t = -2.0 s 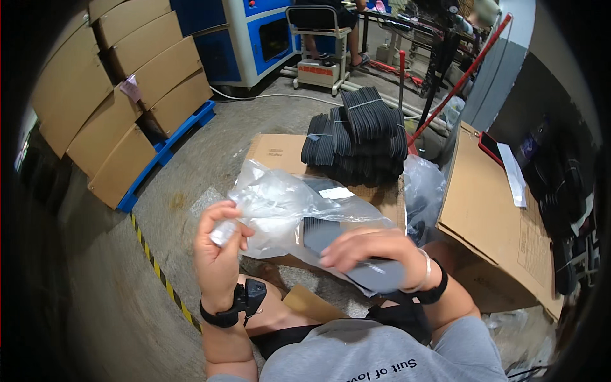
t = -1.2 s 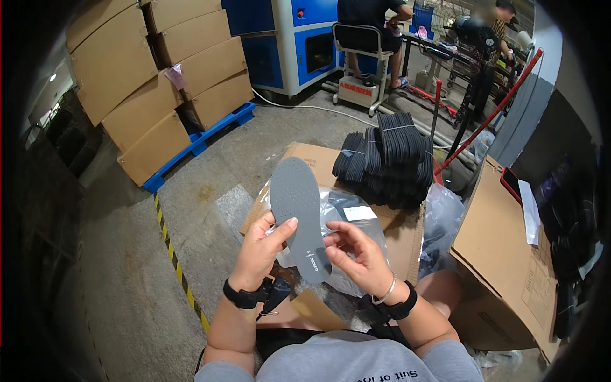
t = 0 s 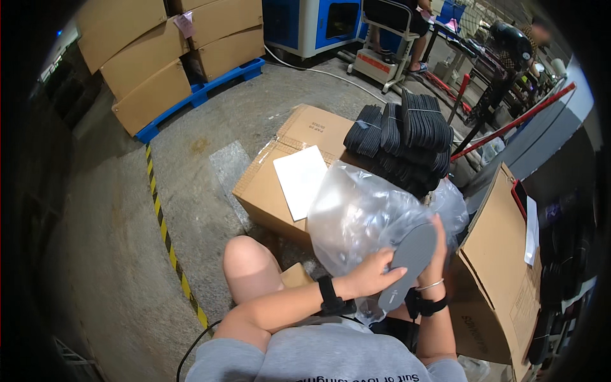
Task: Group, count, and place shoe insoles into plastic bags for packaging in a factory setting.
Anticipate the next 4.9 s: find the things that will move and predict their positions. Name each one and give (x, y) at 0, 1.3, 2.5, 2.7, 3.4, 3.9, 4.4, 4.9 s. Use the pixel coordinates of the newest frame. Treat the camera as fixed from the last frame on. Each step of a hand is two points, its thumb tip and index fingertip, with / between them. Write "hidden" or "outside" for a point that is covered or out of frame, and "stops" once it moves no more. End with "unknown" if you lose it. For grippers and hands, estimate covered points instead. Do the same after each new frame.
single gray insole: (409, 265) (376, 214) (391, 216) (428, 217) (492, 224) (496, 230) (504, 232) (486, 233)
white sticker sheet: (532, 229) (532, 229) (528, 235) (504, 242) (505, 239) (502, 234) (508, 240) (512, 242)
left hand: (402, 269)/(402, 262) (371, 218)/(373, 209) (383, 224)/(387, 211) (422, 222)/(424, 210) (491, 223)/(489, 221) (496, 227)/(493, 226) (506, 225)/(506, 228) (491, 221)/(491, 223)
right hand: (421, 234)/(429, 218) (514, 243)/(516, 234) (525, 264)/(536, 243) (509, 273)/(517, 246) (503, 259)/(508, 251) (496, 256)/(501, 250) (506, 250)/(505, 249) (511, 255)/(506, 255)

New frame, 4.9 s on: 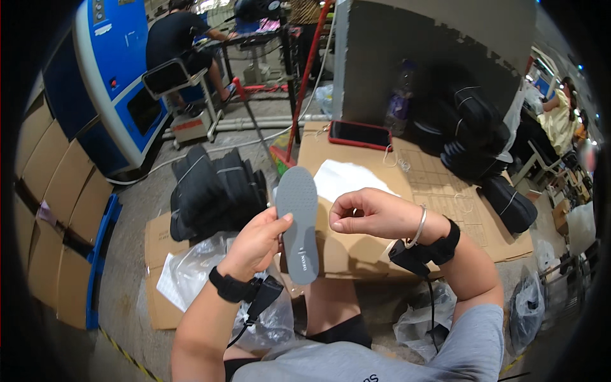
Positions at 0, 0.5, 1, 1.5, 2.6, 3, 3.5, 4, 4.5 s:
single gray insole: (299, 225) (278, 242) (252, 254) (246, 256) (245, 260) (243, 259) (238, 265) (215, 266) (250, 273)
left hand: (291, 214)/(301, 210) (266, 233)/(280, 228) (240, 242)/(247, 243) (235, 245)/(242, 247) (234, 249)/(240, 250) (233, 252)/(241, 253) (228, 259)/(237, 251) (206, 270)/(216, 256) (240, 326)/(211, 301)
right hand: (336, 227)/(337, 227) (286, 284)/(288, 277) (252, 295)/(256, 291) (249, 293)/(252, 289) (248, 295)/(250, 288) (253, 300)/(251, 287) (246, 279)/(240, 259) (232, 303)/(234, 276) (266, 282)/(266, 284)

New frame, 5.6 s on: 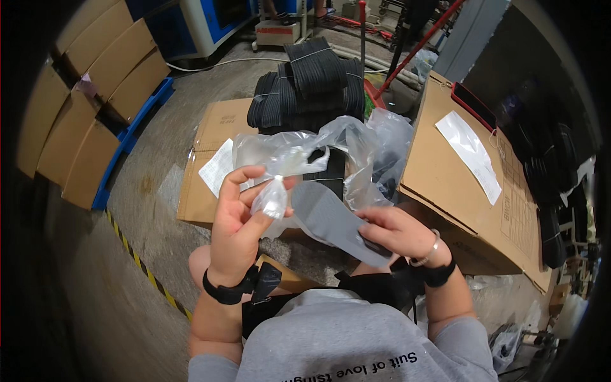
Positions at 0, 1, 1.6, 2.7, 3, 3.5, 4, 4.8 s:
clear plastic bag: (310, 172) (304, 186) (283, 189) (303, 178) (285, 176) (262, 183) (267, 179) (270, 164)
tied bundle of dark insoles: (314, 65) (314, 65) (306, 61) (265, 191) stops
tied bundle of dark insoles: (289, 88) (289, 88) (289, 88) (289, 88) (289, 88) (298, 88) (382, 187) (270, 176)
left hand: (273, 206)/(262, 175) (247, 249)/(220, 174) (255, 275)/(260, 224) (243, 249)/(229, 196) (236, 242)/(234, 193) (233, 249)/(233, 206) (220, 212)/(212, 173) (205, 213)/(200, 176)
right hand: (364, 226)/(353, 221) (359, 200)/(368, 158) (291, 80)/(318, 42) (273, 239)/(274, 229) (272, 83)/(297, 59) (284, 106)/(297, 78) (479, 197)/(399, 148) (323, 81)/(356, 60)

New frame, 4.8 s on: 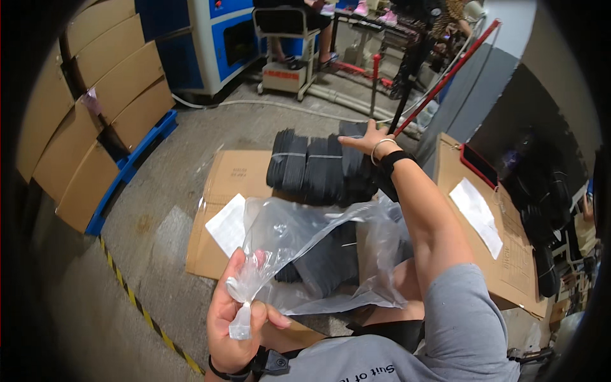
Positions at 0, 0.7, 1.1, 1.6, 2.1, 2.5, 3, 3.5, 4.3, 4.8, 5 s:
clear plastic bag: (320, 253) (307, 258) (338, 258) (312, 254) (313, 256) (317, 263) (321, 261) (294, 249) (299, 258) (301, 263) (290, 260)
tied bundle of dark insoles: (357, 145) (423, 268) (312, 288) (322, 262) (322, 262) (322, 262) (322, 262) (322, 262) (322, 262) hidden hidden
tied bundle of dark insoles: (359, 178) (359, 178) (359, 178) (360, 162) (360, 160) (403, 125) (294, 280) (268, 274) (268, 274) (268, 274) hidden
tied bundle of dark insoles: (325, 167) (325, 167) (325, 167) (325, 167) (325, 167) (325, 165) (326, 163) (326, 162) (362, 137) (322, 251) (301, 269)
left hand: (263, 306)/(239, 257) (265, 302)/(238, 251) (281, 324)/(245, 275) (264, 328)/(244, 283) (252, 325)/(235, 281) (241, 307)/(220, 263) (260, 320)/(230, 271) (242, 322)/(222, 277) (226, 305)/(201, 264) (234, 332)/(205, 280) (216, 331)/(194, 285)
right hand: (341, 145)/(370, 122) (500, 261)/(434, 231) (323, 312)/(312, 276) (338, 167)/(372, 145) (354, 153)/(382, 145) (451, 128)/(419, 132) (306, 298)/(297, 256) (305, 154)/(332, 144) (390, 136)/(351, 127) (310, 252)/(311, 212) (319, 274)/(312, 255)

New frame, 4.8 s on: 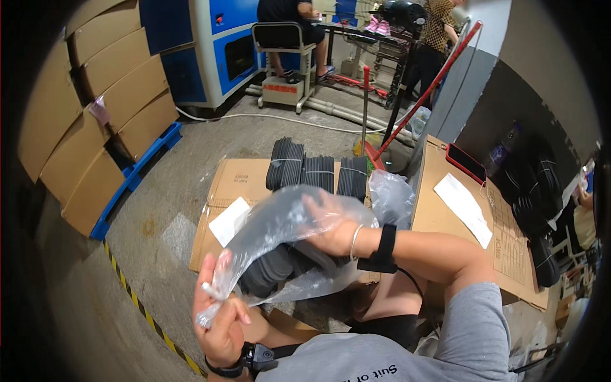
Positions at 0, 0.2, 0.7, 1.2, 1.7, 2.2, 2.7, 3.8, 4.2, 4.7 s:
clear plastic bag: (291, 244) (283, 243) (269, 240) (279, 234) (283, 252) (296, 250) (297, 247) (284, 252) (285, 269) (296, 256)
tied bundle of dark insoles: (315, 244) (293, 254) hidden hidden hidden hidden hidden hidden hidden hidden
tied bundle of dark insoles: (284, 164) (284, 164) (286, 164) (322, 126) (299, 277) (293, 248) (272, 259) stops
tied bundle of dark insoles: (319, 175) (319, 175) (319, 175) (319, 175) (319, 175) (319, 175) (319, 175) (328, 138) (308, 280) (309, 235)
left hand: (229, 303)/(207, 259) (213, 303)/(197, 266) (228, 328)/(217, 281) (216, 301)/(206, 252) (215, 305)/(202, 251) (257, 281)/(239, 230) (209, 285)/(200, 250) (204, 277)/(196, 240) (219, 276)/(206, 234) (232, 276)/(223, 234)
right hand: (303, 244)/(305, 208) (309, 257)/(304, 243) (262, 171)/(286, 143) (323, 112)/(318, 99) (332, 287)/(281, 231) (263, 227)/(270, 189) (318, 125)/(319, 120) (378, 141)/(348, 142) (367, 300)/(326, 246) (258, 295)/(249, 262)

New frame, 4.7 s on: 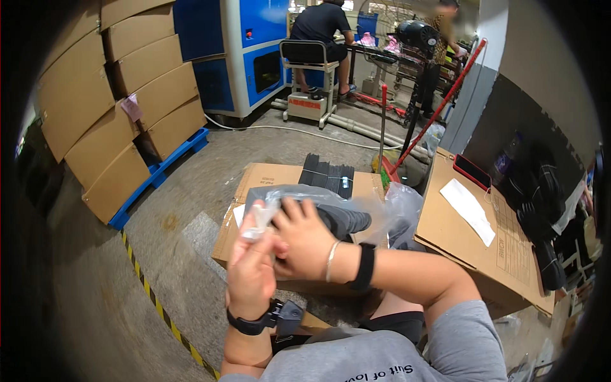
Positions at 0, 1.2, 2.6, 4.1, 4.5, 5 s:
clear plastic bag: (320, 224) (296, 222) (305, 235) (330, 221) (342, 195) (343, 223)
tied bundle of dark insoles: (294, 244) (294, 244) (294, 244) (295, 215) (303, 192) (309, 239)
tied bundle of dark insoles: hidden (341, 185) (321, 219) (333, 183) (367, 169) (351, 206)
left hand: (266, 235)/(259, 206) (212, 264)/(217, 242) (211, 227)/(218, 203) (216, 157)/(224, 149) (250, 152)/(259, 140) (280, 189)/(286, 182)
right hand: (281, 268)/(276, 239) (327, 205)/(349, 181) (359, 238)/(352, 199) (394, 109)/(392, 126) (425, 118)/(419, 137) (401, 144)/(404, 160)

